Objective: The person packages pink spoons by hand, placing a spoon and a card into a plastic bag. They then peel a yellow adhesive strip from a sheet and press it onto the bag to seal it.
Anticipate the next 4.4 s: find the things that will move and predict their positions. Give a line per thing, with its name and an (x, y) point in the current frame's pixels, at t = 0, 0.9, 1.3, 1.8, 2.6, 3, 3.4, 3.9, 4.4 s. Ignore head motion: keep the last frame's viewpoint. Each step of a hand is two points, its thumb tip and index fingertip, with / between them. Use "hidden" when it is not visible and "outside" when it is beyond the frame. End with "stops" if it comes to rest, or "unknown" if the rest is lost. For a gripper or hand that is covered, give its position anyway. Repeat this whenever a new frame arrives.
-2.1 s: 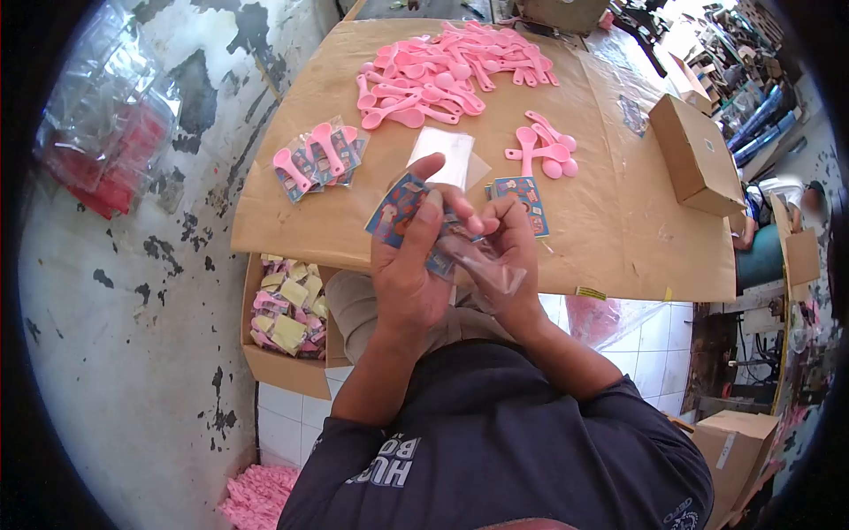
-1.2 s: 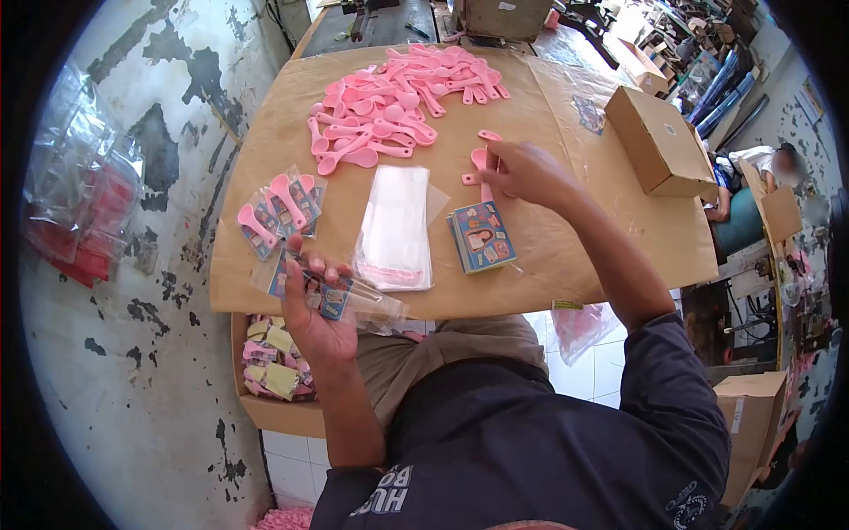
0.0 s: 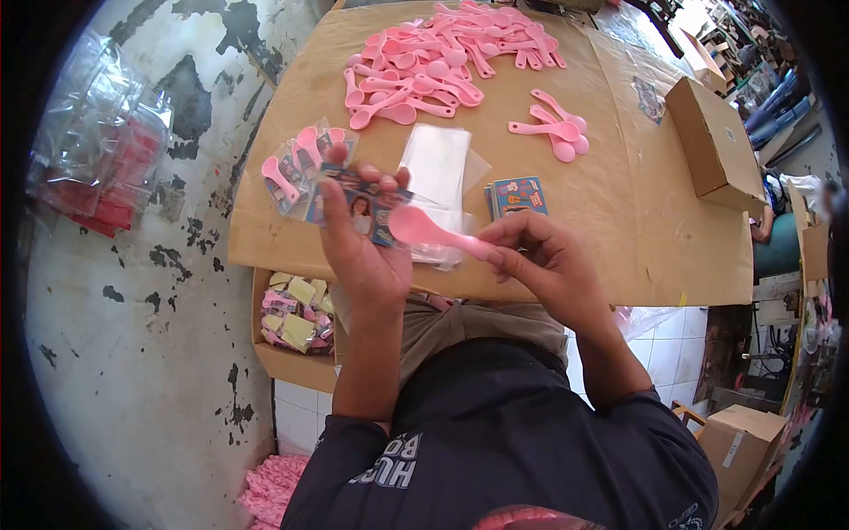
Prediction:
blue picture card with yellow back: (358, 209) (385, 206) (441, 264) (464, 246) (464, 271) (458, 277) (482, 276) (500, 276) (471, 255)
clear plastic bag: (375, 216) (396, 223) (476, 301) (462, 223) (467, 250) (470, 254) (491, 252) (510, 255) (475, 246)
pink plastic spoon: (435, 233) (378, 190) (462, 242) (466, 209) (473, 245) (461, 245) (490, 241) (510, 249) (468, 223)
left hand: (320, 182)/(338, 144) (356, 170)/(393, 136) (396, 183)/(444, 154) (455, 224)/(450, 183) (465, 256)/(464, 194) (459, 256)/(448, 194) (485, 249)/(478, 187) (502, 262)/(504, 199) (467, 230)/(460, 188)
right hand: (490, 255)/(486, 239) (494, 257)/(486, 228) (489, 265)/(473, 246) (494, 224)/(518, 162) (495, 201)/(490, 181) (612, 167)/(615, 153) (523, 207)/(524, 181) (530, 201)/(534, 184) (708, 183)/(701, 174)

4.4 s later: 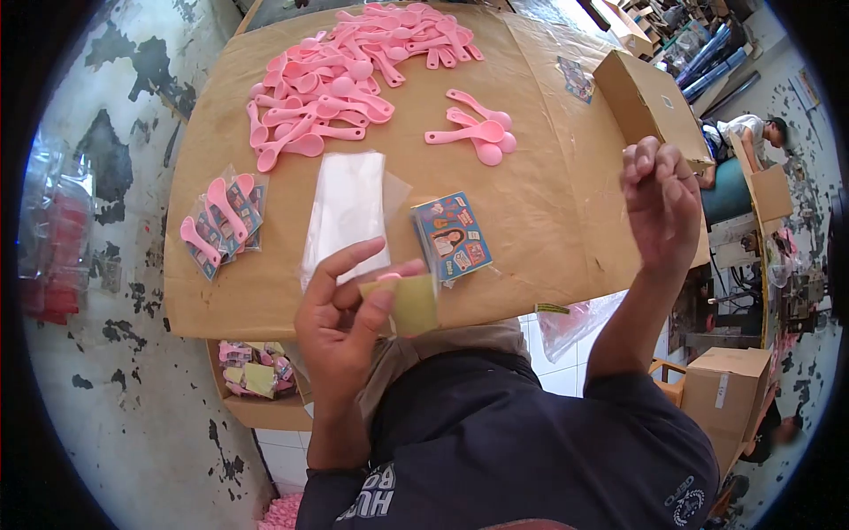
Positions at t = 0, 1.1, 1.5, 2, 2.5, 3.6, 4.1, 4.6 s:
blue picture card with yellow back: (402, 305) (429, 299) (449, 342) (434, 317) (210, 233) (209, 222) stops
clear plastic bag: (405, 294) (428, 291) (449, 342) (436, 314) (210, 233) (209, 222) stops
pink plastic spoon: (391, 276) (419, 261) (439, 307) (417, 294) (206, 214) stops
blue picture card with yellow back: (452, 236) (452, 236) (452, 236) (452, 236) (452, 236) (492, 201) (331, 293) (374, 258)
clear plastic bag: hidden hidden hidden hidden (343, 233) (336, 228) (331, 241) (231, 290)
left hand: (391, 284)/(376, 235) (394, 285)/(392, 259) (407, 353)/(422, 348) (432, 360)/(410, 309) (219, 265)/(215, 228) (312, 227)/(309, 226) (301, 241)/(299, 240) (240, 259)/(240, 234)
right hand: (660, 179)/(652, 170) (470, 259)/(455, 252) (526, 326)/(505, 344) (468, 349)/(484, 284) (491, 239)/(496, 226) (491, 208)/(504, 208) (362, 296)/(361, 274) (404, 253)/(404, 233)

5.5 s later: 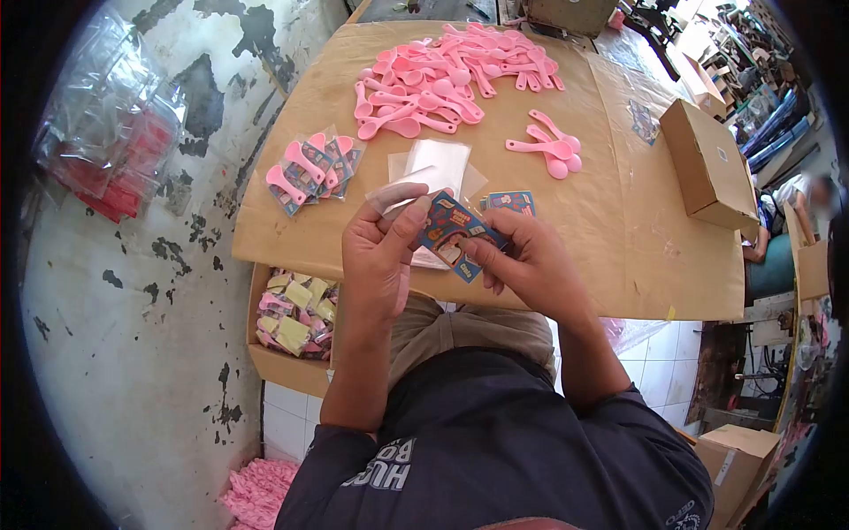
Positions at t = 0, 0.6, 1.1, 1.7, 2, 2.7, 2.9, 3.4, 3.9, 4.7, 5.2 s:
blue picture card with yellow back: (458, 235) (441, 218) (441, 249) (396, 223) (365, 212) (353, 233) (370, 230) (330, 204) (386, 200) (402, 207) (482, 225)
clear plastic bag: (398, 196) (434, 217) (453, 255) (412, 230) (376, 216) (371, 241) (390, 239) (347, 208) (403, 205) (415, 221) (509, 223)
pink plastic spoon: (543, 147) (543, 147) (543, 147) (543, 147) (543, 147) (543, 147) (533, 152) (536, 186) (423, 216) (391, 199) (486, 219)
left hand: (414, 206)/(418, 184) (457, 224)/(452, 190) (413, 217)/(383, 149) (417, 207)/(417, 155) (340, 179)/(357, 156) (319, 212)/(341, 182) (341, 209)/(363, 178) (291, 192)/(302, 160) (352, 181)/(373, 153) (377, 172)/(408, 152) (413, 184)/(449, 166)
right hand: (468, 241)/(466, 242) (477, 226)/(479, 213) (471, 248)/(483, 254) (450, 227)/(477, 211) (488, 243)/(490, 231) (516, 145)/(507, 133) (527, 156)/(521, 148) (586, 197)/(585, 189) (484, 240)/(486, 227) (487, 255)/(478, 238) (497, 244)/(492, 207)

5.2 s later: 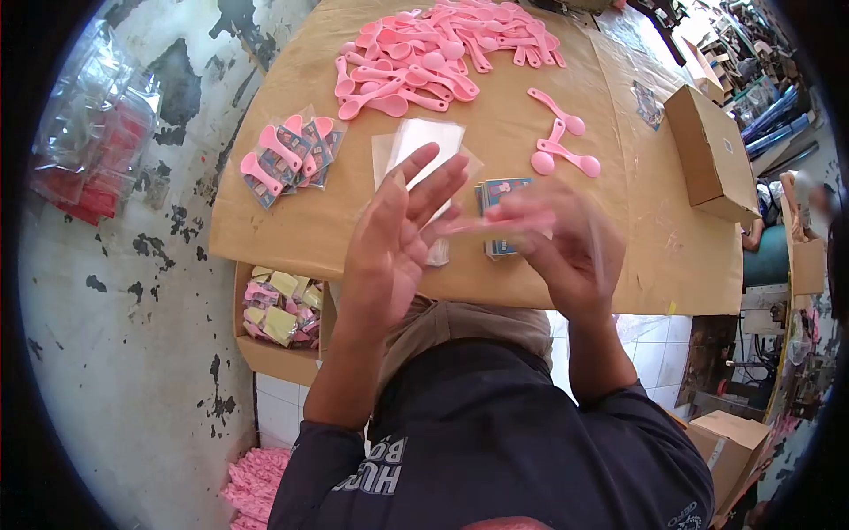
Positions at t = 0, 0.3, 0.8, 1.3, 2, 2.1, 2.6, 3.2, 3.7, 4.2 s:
blue picture card with yellow back: (484, 231) (466, 256) (465, 274) (465, 276) (455, 251) (451, 253) (466, 263) (414, 219) (269, 167) (269, 167)
clear plastic bag: (517, 231) (474, 230) (473, 251) (470, 258) (455, 245) (451, 245) (472, 261) (414, 219) (269, 167) (269, 167)
pink plastic spoon: (488, 223) (473, 214) (479, 240) (479, 244) (446, 215) (443, 217) (461, 226) (404, 209) (266, 164) (266, 164)
left hand: (399, 178)/(442, 153) (468, 219)/(464, 180) (474, 251)/(467, 182) (476, 249)/(461, 185) (418, 219)/(426, 195) (413, 220)/(422, 196) (418, 239)/(432, 231) (399, 234)/(379, 192) (301, 192)/(302, 172) (387, 181)/(375, 186)
right hand: (500, 249)/(495, 208) (480, 246)/(502, 169) (502, 192)/(500, 167) (600, 152)/(603, 146) (481, 214)/(471, 198) (479, 215)/(469, 201) (512, 225)/(494, 226) (462, 231)/(473, 181) (526, 184)/(541, 176) (528, 206)/(550, 213)

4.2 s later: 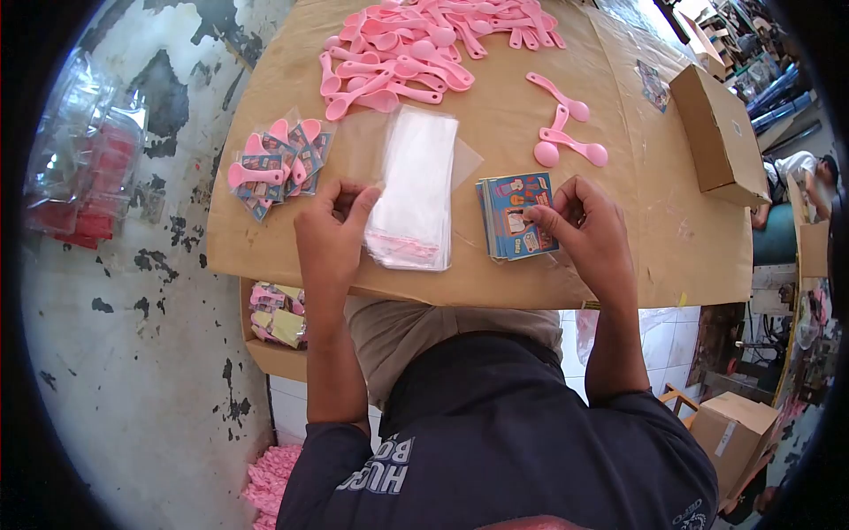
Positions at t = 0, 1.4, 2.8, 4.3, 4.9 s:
blue picture card with yellow back: (521, 215) (415, 270) (398, 331) (286, 248) (327, 268)
clear plastic bag: (409, 188) (330, 229) (431, 311) (304, 256) (356, 275)
pink plastic spoon: (576, 144) (576, 144) (576, 144) (595, 163) (424, 247)
left hand: (380, 186)/(369, 191) (358, 220)/(362, 194) (360, 246)/(361, 150) (259, 228)/(269, 192) (283, 240)/(305, 184)
right hand: (533, 206)/(557, 211) (463, 252)/(461, 242) (448, 291)/(463, 288) (628, 151)/(634, 127) (503, 256)/(503, 244)

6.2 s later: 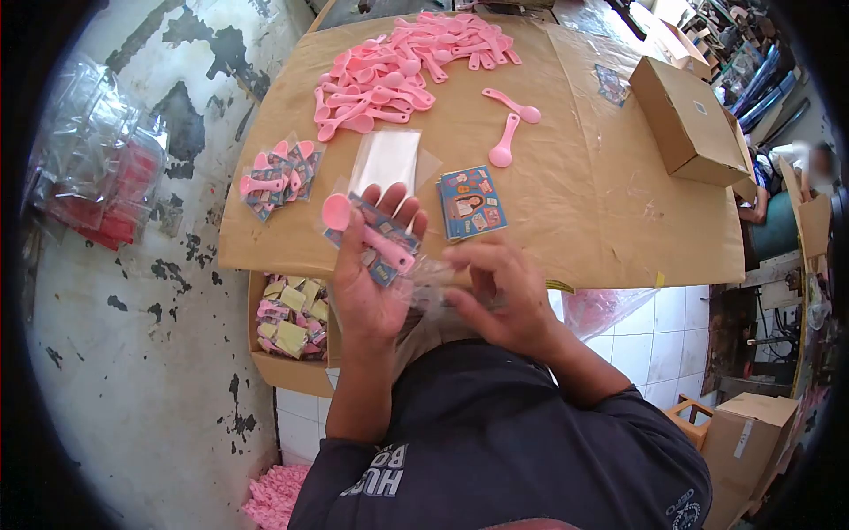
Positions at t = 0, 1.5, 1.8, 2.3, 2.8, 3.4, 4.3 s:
blue picture card with yellow back: (375, 242) (334, 270) (327, 277) (331, 234) (346, 188) (338, 189) (406, 184)
clear plastic bag: (390, 254) (346, 285) (340, 291) (345, 248) (362, 203) (354, 203) (405, 160)
pink plastic spoon: (366, 232) (331, 251) (324, 261) (323, 219) (329, 173) (317, 179) (393, 133)
left hand: (344, 212)/(371, 186) (305, 249)/(324, 223) (298, 257)/(315, 230) (300, 216)/(320, 190) (316, 156)/(357, 136) (314, 159)/(350, 141) (396, 159)/(406, 126)
right hand: (456, 282)/(462, 244) (368, 235)/(373, 227) (373, 228)/(378, 220) (476, 211)/(481, 206) (420, 340)/(412, 330) (413, 252)/(392, 235) (423, 177)/(433, 115)

